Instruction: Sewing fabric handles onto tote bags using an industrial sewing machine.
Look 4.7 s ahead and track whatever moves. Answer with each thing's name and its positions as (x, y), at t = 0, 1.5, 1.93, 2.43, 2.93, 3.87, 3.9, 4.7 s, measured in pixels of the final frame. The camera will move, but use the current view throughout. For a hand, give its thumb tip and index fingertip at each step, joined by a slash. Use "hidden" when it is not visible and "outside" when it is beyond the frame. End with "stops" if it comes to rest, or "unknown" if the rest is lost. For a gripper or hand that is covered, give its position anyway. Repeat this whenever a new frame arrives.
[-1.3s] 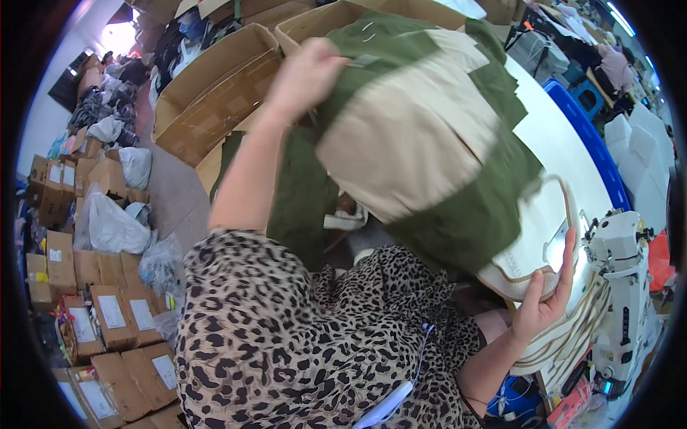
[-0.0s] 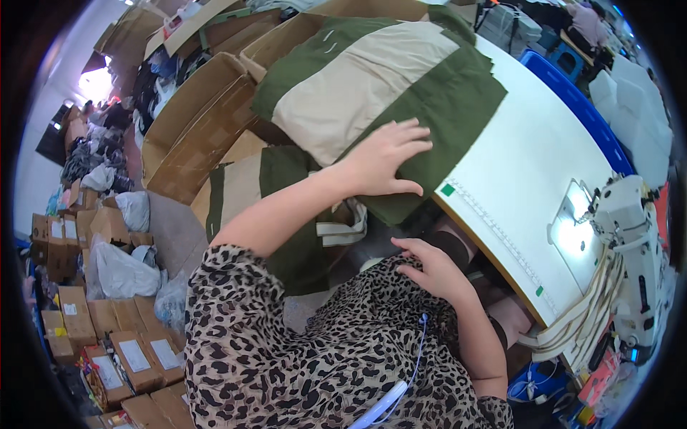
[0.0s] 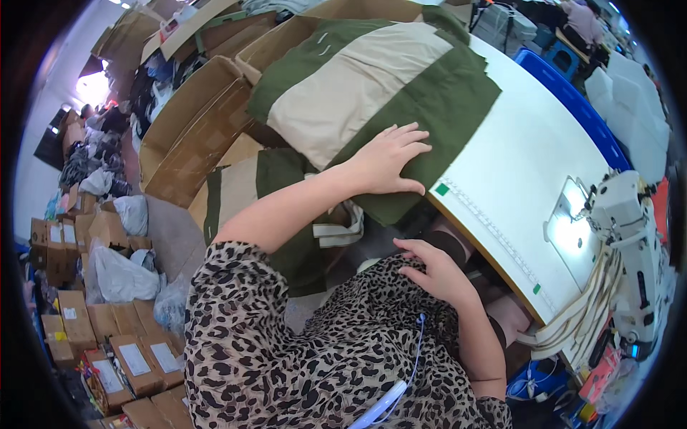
green and beige tote bag panel: (371, 100) (473, 189) (473, 186) stops
cream webbing strap with tan edges: hidden hidden (606, 305) (517, 279) (496, 208) (492, 227) stops
left hand: (413, 181)/(415, 147) (508, 233)/(532, 208) (525, 238)/(545, 217) (550, 269)/(545, 267) (548, 225)/(543, 215) (537, 232)/(547, 235) stops
right hand: (404, 272)/(398, 240) (562, 315)/(570, 310) (600, 316)/(602, 322) (443, 355)/(442, 329) (505, 307)/(514, 291) (488, 306)/(504, 292) stops

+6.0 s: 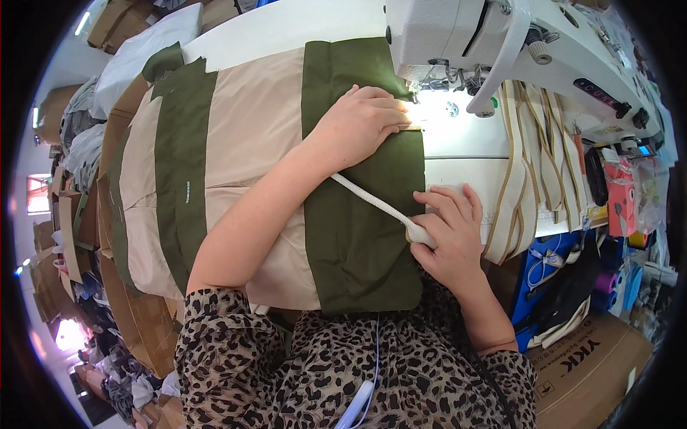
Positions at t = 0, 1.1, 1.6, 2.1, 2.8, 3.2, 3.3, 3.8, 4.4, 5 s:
cream webbing strap with tan edges: (335, 177) (337, 171) (335, 159) (338, 141) (362, 152) (319, 145) (304, 144) (277, 151) (269, 146) (269, 140)
left hand: (395, 127)/(406, 119) (395, 122)/(405, 117) (393, 109)/(406, 105) (393, 94)/(405, 91) (400, 117)/(409, 103) (363, 196)/(378, 192) (332, 190)/(341, 189) (399, 223)/(425, 196) (398, 208)/(421, 195) (391, 198)/(415, 185)
right hand: (414, 237)/(416, 223) (416, 233)/(415, 216) (416, 222)/(416, 209) (417, 204)/(419, 193) (427, 209)/(423, 185) (449, 250)/(449, 223) (465, 244)/(464, 229) (450, 215)/(429, 195) (438, 247)/(427, 228) (427, 242)/(423, 224)

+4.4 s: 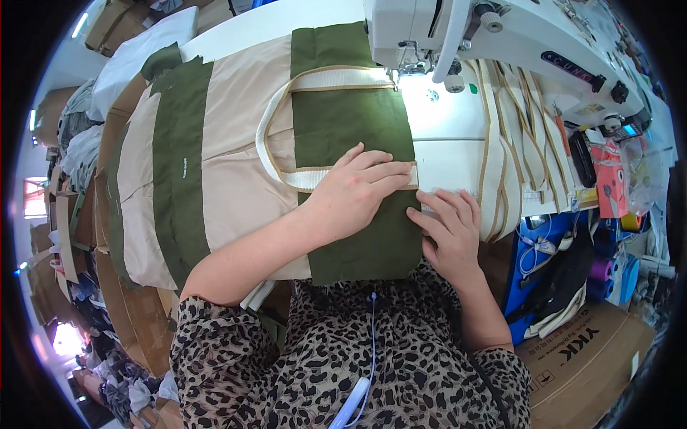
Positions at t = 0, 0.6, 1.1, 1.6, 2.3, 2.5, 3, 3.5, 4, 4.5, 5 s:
green and beige tote bag panel: (277, 156) (277, 154) (269, 122) (269, 123) (270, 110) (269, 110) (276, 106) (276, 109) (271, 115) (264, 117) (226, 186)
cream webbing strap with tan edges: (261, 134) (261, 129) (256, 88) (257, 89) (259, 77) (260, 74) (265, 71) (264, 65) (261, 61) (253, 73) (226, 162)
left hand: (384, 192)/(405, 178) (377, 183)/(400, 169) (368, 131)/(387, 123) (370, 135)/(390, 123) (368, 122)/(387, 111) (369, 116)/(386, 107) (370, 115)/(390, 106) (366, 99)/(387, 95) (368, 90)/(386, 85) (362, 99)/(379, 92) (338, 200)/(357, 188)
right hand: (425, 231)/(413, 211) (414, 225)/(408, 207) (405, 185)/(400, 161) (409, 185)/(402, 164) (405, 182)/(400, 157) (404, 182)/(400, 155) (409, 180)/(406, 162) (413, 175)/(406, 158) (411, 172)/(403, 152) (406, 174)/(408, 148) (429, 153)/(430, 134)

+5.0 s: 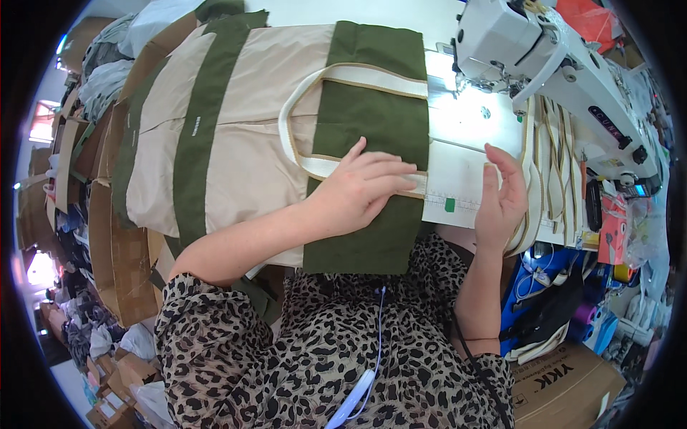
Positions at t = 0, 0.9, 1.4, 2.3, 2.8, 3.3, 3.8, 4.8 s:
green and beige tote bag panel: (295, 139) (167, 251) (214, 283) (178, 278) (178, 278) hidden hidden hidden
cream webbing strap with tan edges: (286, 118) (337, 164) (293, 237) (267, 247) (267, 247) hidden hidden hidden
green and beige tote bag panel: hidden (185, 100) (185, 100) (195, 147) (225, 139) (310, 145) (321, 143) (321, 143)
cream webbing strap with tan edges: hidden hidden hidden hidden hidden hidden (551, 170) (350, 162)
left hand: (382, 188)/(405, 181) (128, 229)/(129, 223) (180, 308)/(178, 310) (303, 194)/(283, 145) (323, 164)/(328, 159) (390, 155)/(402, 109) (417, 157)/(432, 118) (412, 95)/(422, 103)
right hand: (478, 167)/(483, 150) (356, 206)/(356, 165) (292, 240)/(292, 234) (328, 254)/(316, 241) (377, 242)/(364, 219) (436, 224)/(445, 204) (544, 187)/(554, 171) (434, 253)/(423, 234)

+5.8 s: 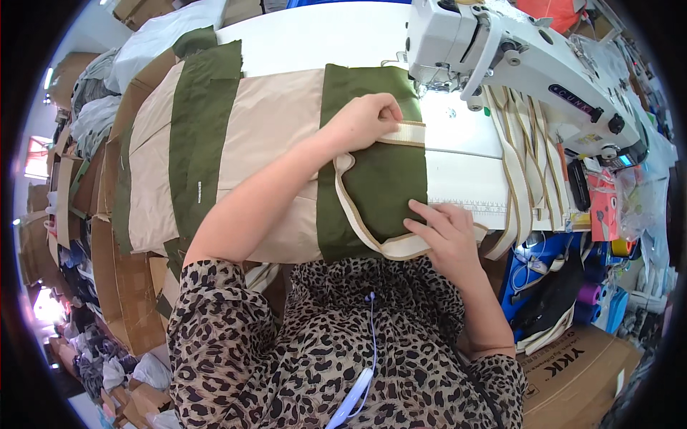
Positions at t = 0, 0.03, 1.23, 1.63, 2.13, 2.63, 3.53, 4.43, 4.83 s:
green and beige tote bag panel: (294, 163) (294, 163) (292, 154) (290, 151) (291, 152) (293, 148) stops
cream webbing strap with tan edges: (341, 177) (343, 178) (327, 186) (324, 187) (324, 186) (330, 182) (334, 170) (336, 145) (344, 164)
left hand: (388, 122)/(389, 115) (391, 127)/(393, 120) (388, 134)/(403, 128) (386, 135)/(400, 130) (388, 135)/(400, 130) (395, 132)/(406, 126) (395, 118)/(408, 112) (397, 96)/(410, 94) (393, 127)/(406, 113)
right hand: (428, 235)/(413, 220) (427, 235)/(412, 221) (411, 214)/(406, 193) (409, 217)/(403, 196) (409, 217)/(404, 196) (415, 214)/(411, 192) (427, 207)/(418, 182) (425, 185)/(415, 163) (426, 187)/(417, 161)

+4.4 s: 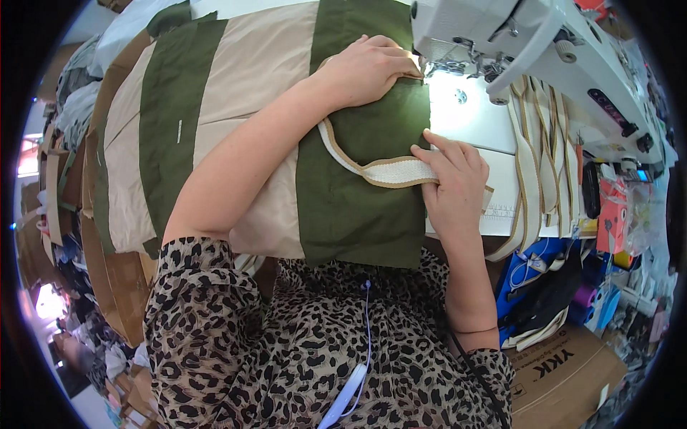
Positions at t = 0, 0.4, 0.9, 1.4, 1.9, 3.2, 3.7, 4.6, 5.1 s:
green and beige tote bag panel: (279, 131) (280, 132) (280, 132) (280, 132) (283, 127) (278, 96) (284, 83) (280, 88) (281, 80)
cream webbing strap with tan edges: (325, 129) (334, 150) (282, 121) (271, 121) (275, 114) (269, 72) (280, 52) (280, 49) (279, 36)
left hand: (398, 72)/(414, 71) (392, 110)/(408, 94) (302, 172)/(315, 167) (392, 189)/(415, 173) (395, 186)/(421, 172) (388, 127)/(408, 116) (395, 107)/(408, 99) (395, 104)/(415, 101) (391, 80)/(411, 78)
right hand: (426, 178)/(417, 153) (428, 179)/(419, 150) (450, 182)/(446, 180) (448, 225)/(434, 208) (430, 231)/(425, 211) (419, 196)/(414, 182) (428, 184)/(421, 158) unknown

